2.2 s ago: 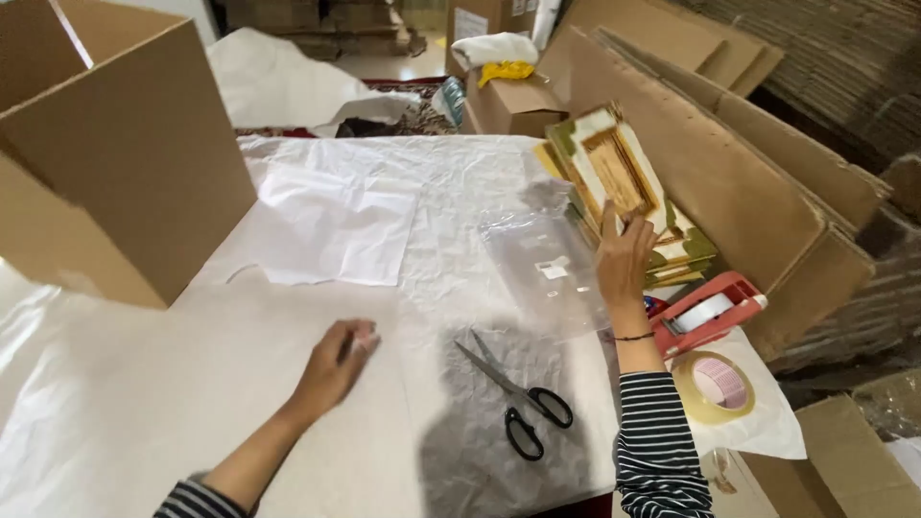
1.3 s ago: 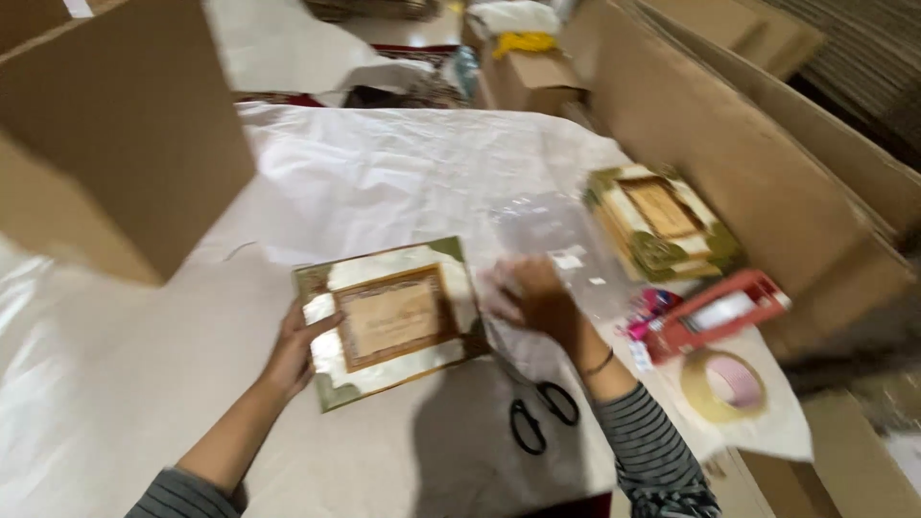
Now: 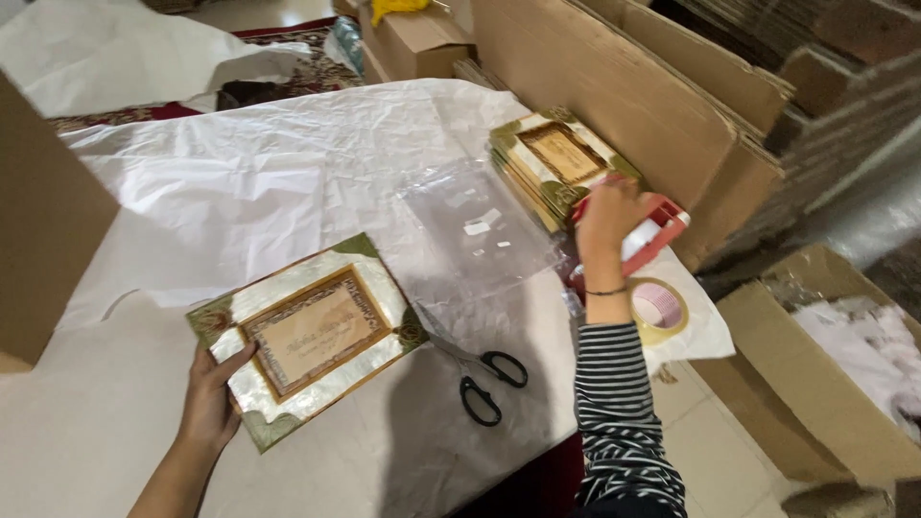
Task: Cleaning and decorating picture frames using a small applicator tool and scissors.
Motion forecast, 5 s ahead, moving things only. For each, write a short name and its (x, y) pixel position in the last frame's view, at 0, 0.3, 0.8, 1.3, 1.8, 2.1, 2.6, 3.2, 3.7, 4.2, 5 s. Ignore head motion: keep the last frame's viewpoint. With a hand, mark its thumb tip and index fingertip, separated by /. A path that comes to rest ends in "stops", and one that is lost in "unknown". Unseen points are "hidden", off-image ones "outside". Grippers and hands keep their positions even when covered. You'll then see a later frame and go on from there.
pink multicolored cloth: (581, 210) (560, 173) (247, 363) (248, 387) (260, 405) (243, 408) (240, 362) (313, 330) (271, 377) (270, 399) (309, 337)
left hand: (254, 348)/(239, 314) (244, 341)/(210, 312) (229, 335)/(214, 315) (215, 334)/(219, 321) (221, 335)/(213, 320) (194, 337)/(209, 317) (186, 339)/(209, 320) (194, 334)/(216, 314) stops
right hand: (616, 192)/(617, 185) (577, 189)/(586, 169) (296, 354)/(265, 322) (279, 394)/(251, 363) (286, 449)/(255, 389) (279, 457)/(244, 375) (289, 418)/(278, 319) (334, 367)/(346, 290) (330, 364)/(309, 366) (323, 379)/(314, 380) (348, 307)/(341, 307)

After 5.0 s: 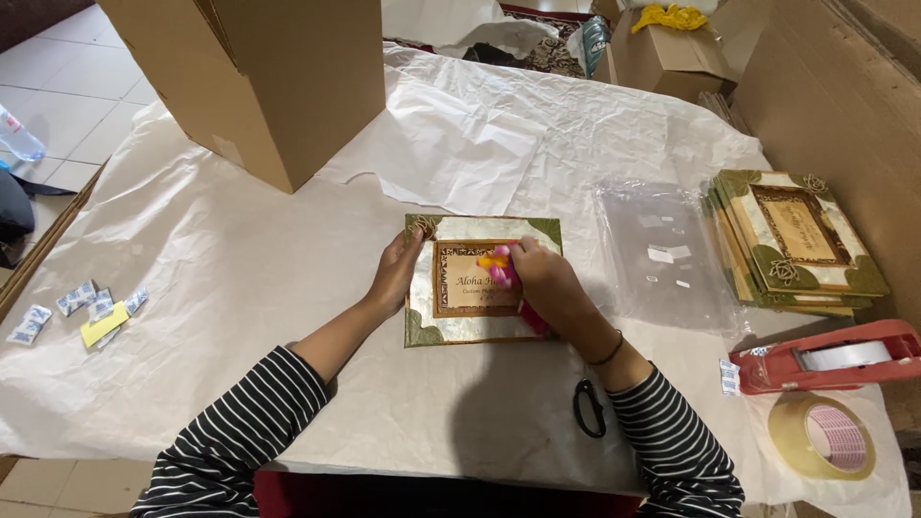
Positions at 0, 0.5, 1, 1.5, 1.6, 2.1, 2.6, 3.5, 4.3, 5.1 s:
green and white picture frame: (482, 279) (485, 282) (487, 284) (488, 282) (489, 283) (492, 283) (489, 282) (487, 282) (497, 288) (500, 287)
pink multicolored cloth: (507, 270) (456, 273) (453, 290) (472, 300) (464, 299) (450, 324) (462, 343) (574, 271) (580, 259) (654, 212)
left hand: (419, 226)/(429, 222) (422, 229)/(433, 225) (425, 233)/(432, 229) (439, 244)/(434, 232) (440, 245)/(435, 234) (440, 244)/(437, 235) (438, 241)/(434, 235) (432, 239)/(432, 227) (435, 257)/(435, 235) (436, 259)/(434, 247)
right hand: (525, 266)/(520, 263) (462, 300)/(459, 270) (451, 356)/(437, 293) (454, 370)/(442, 315) (445, 349)/(437, 313) (439, 346)/(436, 343) (486, 348)/(483, 349) (586, 274)/(584, 271) (575, 207)/(580, 241) (652, 211)/(670, 206)

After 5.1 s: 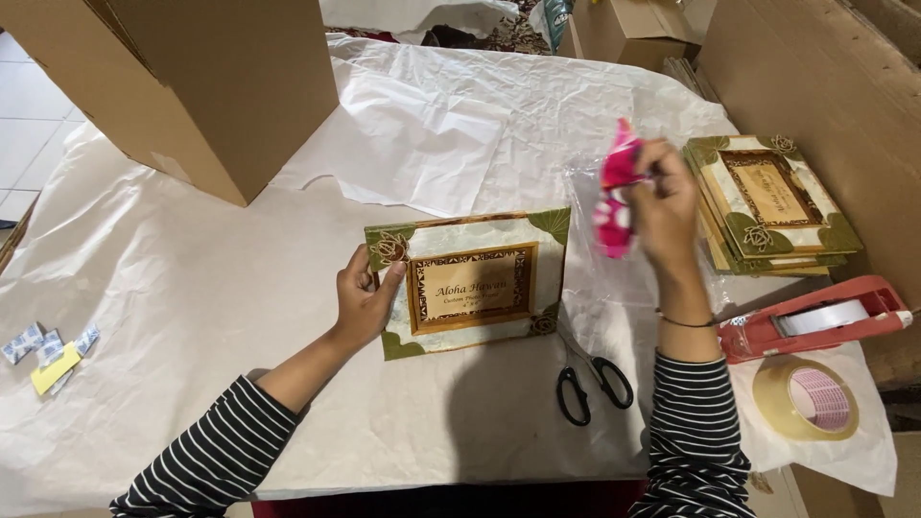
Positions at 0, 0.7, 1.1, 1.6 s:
pink multicolored cloth: (617, 194) (539, 244) (532, 218) hidden
left hand: (401, 263)/(397, 250) (404, 267)/(399, 259) (409, 272)/(402, 264) (406, 284)/(398, 275)
right hand: (615, 193)/(632, 186) (524, 203)/(545, 232) (530, 196)/(531, 215) (500, 235)/(523, 241)

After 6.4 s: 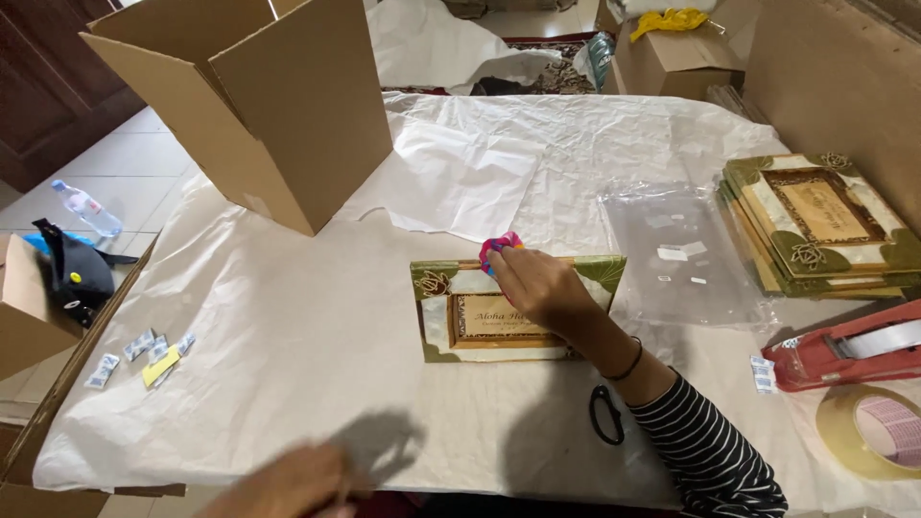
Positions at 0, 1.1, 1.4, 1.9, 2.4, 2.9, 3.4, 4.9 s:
green and white picture frame: (512, 312) (508, 305) (507, 304) (503, 301) stops
pink multicolored cloth: (499, 252) (515, 270) (579, 240) (584, 274) (597, 240) (559, 276) (571, 263) (572, 235)
left hand: (362, 483)/(368, 460) (445, 292)/(437, 274) (445, 292)/(434, 273) (439, 287)/(431, 271) (442, 297)/(430, 277) stops
right hand: (495, 260)/(491, 257) (502, 254)/(506, 239) (571, 214)/(585, 214) (551, 238)/(574, 250) (592, 196)/(597, 225) (542, 224)/(563, 237) (575, 204)/(594, 235) (564, 203)/(568, 219)

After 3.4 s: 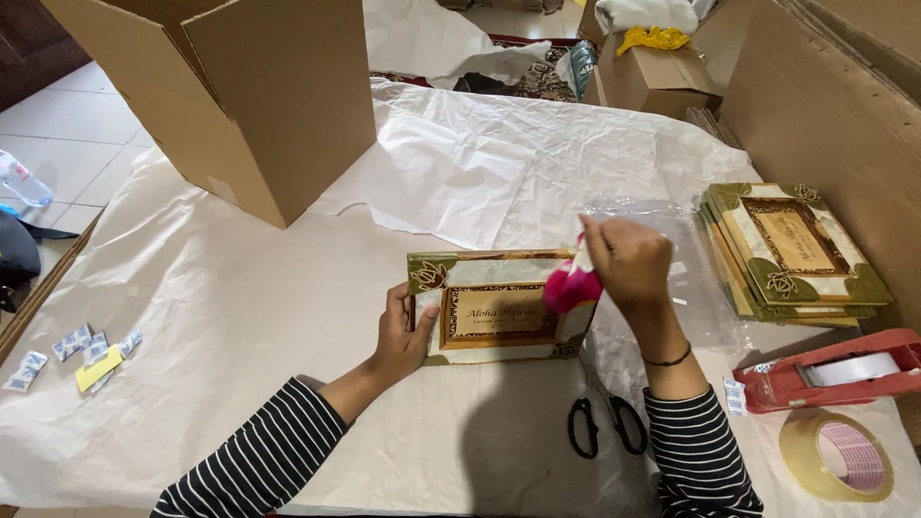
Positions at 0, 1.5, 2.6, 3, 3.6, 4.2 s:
pink multicolored cloth: (573, 281) (578, 252) (580, 303) (590, 301) (581, 252) (596, 286)
right hand: (582, 220)/(599, 253) (573, 219)/(575, 235) (549, 247)/(577, 268) (574, 242)/(603, 276) (568, 242)/(580, 245) (570, 269)/(597, 268)

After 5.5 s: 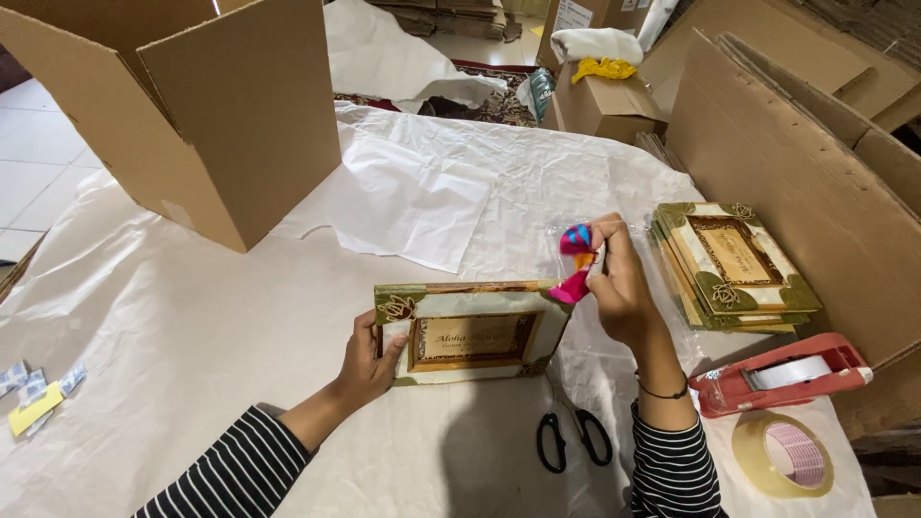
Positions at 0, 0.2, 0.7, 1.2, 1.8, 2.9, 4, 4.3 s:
pink multicolored cloth: (576, 262) (576, 256) (470, 292) (518, 290) (564, 270) (479, 292) (557, 284) (558, 282)
right hand: (592, 280)/(592, 252) (589, 258)/(582, 246) (483, 297)/(463, 280) (525, 304)/(511, 289) (556, 281)/(557, 271) (487, 311)/(477, 299) (548, 291)/(550, 282) (554, 283)/(558, 276)

